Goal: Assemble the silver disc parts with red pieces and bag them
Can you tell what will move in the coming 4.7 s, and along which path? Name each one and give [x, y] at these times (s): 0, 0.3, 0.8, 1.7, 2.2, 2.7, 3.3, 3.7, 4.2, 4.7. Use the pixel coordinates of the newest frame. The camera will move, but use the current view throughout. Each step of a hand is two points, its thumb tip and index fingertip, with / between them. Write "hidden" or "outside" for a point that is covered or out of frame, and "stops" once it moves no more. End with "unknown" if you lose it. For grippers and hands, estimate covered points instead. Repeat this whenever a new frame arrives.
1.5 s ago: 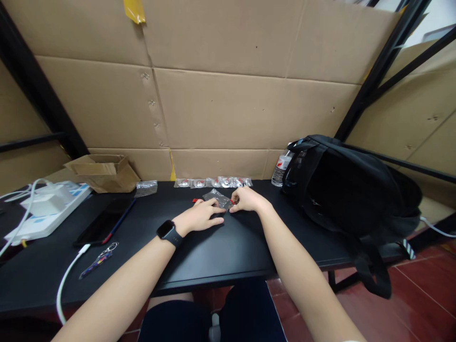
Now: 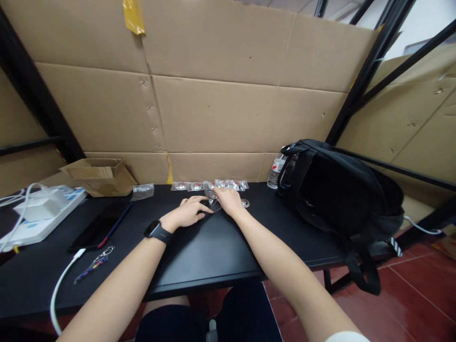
clear plastic bag: [214, 202] [214, 204] [214, 201] [213, 201] [212, 200] [198, 185] [180, 186] stops
silver disc assembly with red pieces: [213, 201] [214, 200] [213, 199] [213, 201] [212, 200] [197, 194] [180, 186] stops
silver disc: hidden hidden hidden hidden hidden [241, 195] [236, 199] [229, 199] [212, 193] [211, 195]
small red piece: [195, 203] [195, 203] [195, 203] [195, 203] [195, 203] [195, 203] [196, 205] [199, 208] [207, 196] [207, 195]
left hand: [203, 215]/[214, 213] [200, 211]/[211, 215] [208, 205]/[207, 205] [212, 206]/[212, 203] [208, 200]/[208, 200] [202, 183]/[199, 180] [196, 206]/[196, 206] [201, 208]/[200, 208] [207, 197]/[210, 199] [206, 195]/[208, 199]
right hand: [218, 197]/[213, 190] [216, 201]/[215, 191] [221, 204]/[221, 203] [220, 208]/[216, 202] [217, 197]/[217, 200] [238, 200]/[237, 196] [237, 209]/[233, 200] [229, 208]/[225, 197] [211, 201]/[211, 191] [208, 202]/[210, 193]

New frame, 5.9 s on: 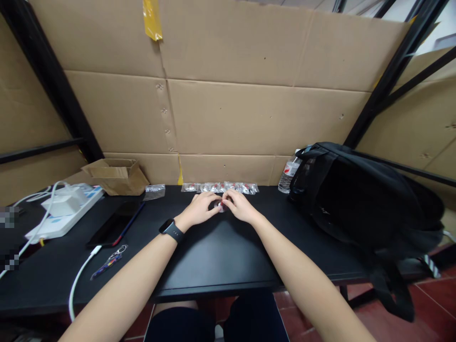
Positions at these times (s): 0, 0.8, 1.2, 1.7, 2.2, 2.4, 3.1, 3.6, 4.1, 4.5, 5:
silver disc: [221, 206] [224, 210] [224, 210] [224, 210] [224, 210] [224, 210] [224, 210] [224, 210] [224, 210] [223, 209] [227, 196]
silver disc: hidden [241, 208] [241, 209] [242, 210] [243, 210] [232, 199] [222, 196] [220, 195] [221, 202] [214, 207] [216, 202]
small red piece: [221, 203] [224, 208] [224, 208] [224, 208] [224, 208] [224, 208] hidden hidden hidden hidden [228, 196]
small red piece: hidden [210, 209] [213, 203] [214, 203] [214, 203] [215, 199] [216, 196] [217, 196] [221, 201] [213, 205] [213, 202]
left hand: [223, 208]/[223, 202] [208, 207]/[209, 210] [214, 205]/[214, 203] [214, 203]/[214, 204] [214, 203]/[214, 204] [216, 200]/[216, 201] [219, 196]/[219, 198] [221, 197]/[221, 198] [222, 205]/[221, 204] [212, 205]/[213, 207] [214, 201]/[213, 204]
right hand: [224, 200]/[224, 204] [240, 215]/[237, 205] [242, 216]/[239, 205] [243, 218]/[238, 207] [246, 219]/[238, 209] [233, 208]/[230, 196] [217, 204]/[221, 193] [222, 198]/[222, 199] [223, 200]/[223, 203] [225, 208]/[223, 202] [227, 196]/[227, 197]

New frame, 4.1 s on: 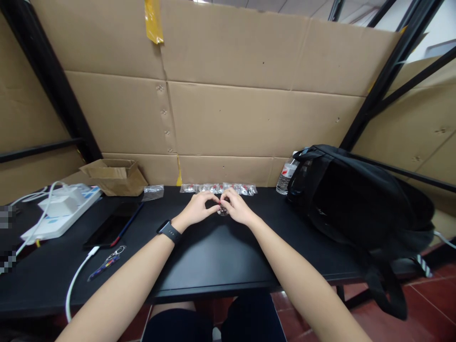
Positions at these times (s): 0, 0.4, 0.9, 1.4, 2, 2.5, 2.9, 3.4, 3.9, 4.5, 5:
clear plastic bag: [152, 193] [152, 193] [152, 193] [152, 193] [152, 193] [173, 197] [212, 210] [221, 207] stops
silver disc: [223, 212] [222, 210] [225, 197] [219, 200] [223, 199] [227, 192] [230, 193] [237, 203] [236, 207] [234, 208] [229, 213]
silver disc: [219, 202] [213, 207] [214, 203] [215, 200] [222, 199] [227, 192] [230, 193] [236, 204] [235, 207] [233, 209] [228, 213]
small red piece: hidden hidden [227, 197] [221, 199] [219, 197] [224, 191] [226, 195] [238, 202] [237, 207] [232, 207] [227, 210]
small red piece: [219, 201] [212, 205] [212, 202] [214, 199] [218, 197] [224, 191] [225, 195] [237, 202] [235, 207] [232, 207] [226, 210]
left hand: [221, 206]/[220, 205] [211, 206]/[212, 208] [213, 202]/[212, 205] [215, 199]/[217, 200] [190, 198]/[182, 187] [180, 203]/[173, 203] [212, 222]/[213, 217] [224, 229]/[230, 221] [225, 229]/[233, 221] stops
right hand: [221, 201]/[221, 203] [223, 209]/[221, 203] [226, 197]/[226, 198] [219, 200]/[221, 201] [224, 197]/[221, 191] [227, 194]/[225, 188] [227, 196]/[226, 188] [235, 212]/[233, 203] [234, 220]/[230, 210] [231, 219]/[231, 211] [234, 218]/[227, 214]

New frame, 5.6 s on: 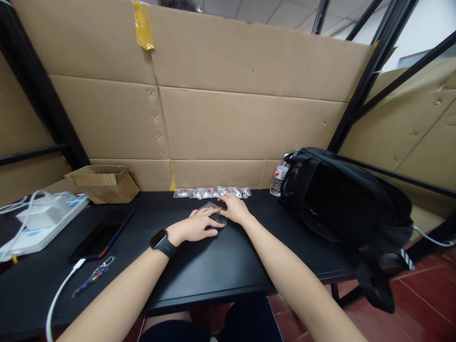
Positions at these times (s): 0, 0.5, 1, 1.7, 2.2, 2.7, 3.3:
clear plastic bag: [214, 212] [211, 217] [213, 205] [212, 211] [198, 201] [188, 197] [178, 192]
silver disc: [216, 216] [211, 217] [213, 207] [212, 211] [197, 201] [188, 197] [178, 192]
silver disc: [216, 216] [211, 217] [213, 207] [212, 211] [197, 201] [188, 197] [178, 192]
left hand: [215, 234]/[224, 227] [200, 221]/[209, 213] [206, 209]/[205, 208] [208, 216]/[210, 212] [192, 202]/[193, 200] unknown
right hand: [219, 210]/[218, 202] [224, 209]/[221, 205] [220, 209]/[220, 210] [218, 213]/[216, 210] [218, 209]/[217, 210] [226, 213]/[225, 209] [233, 213]/[236, 204]

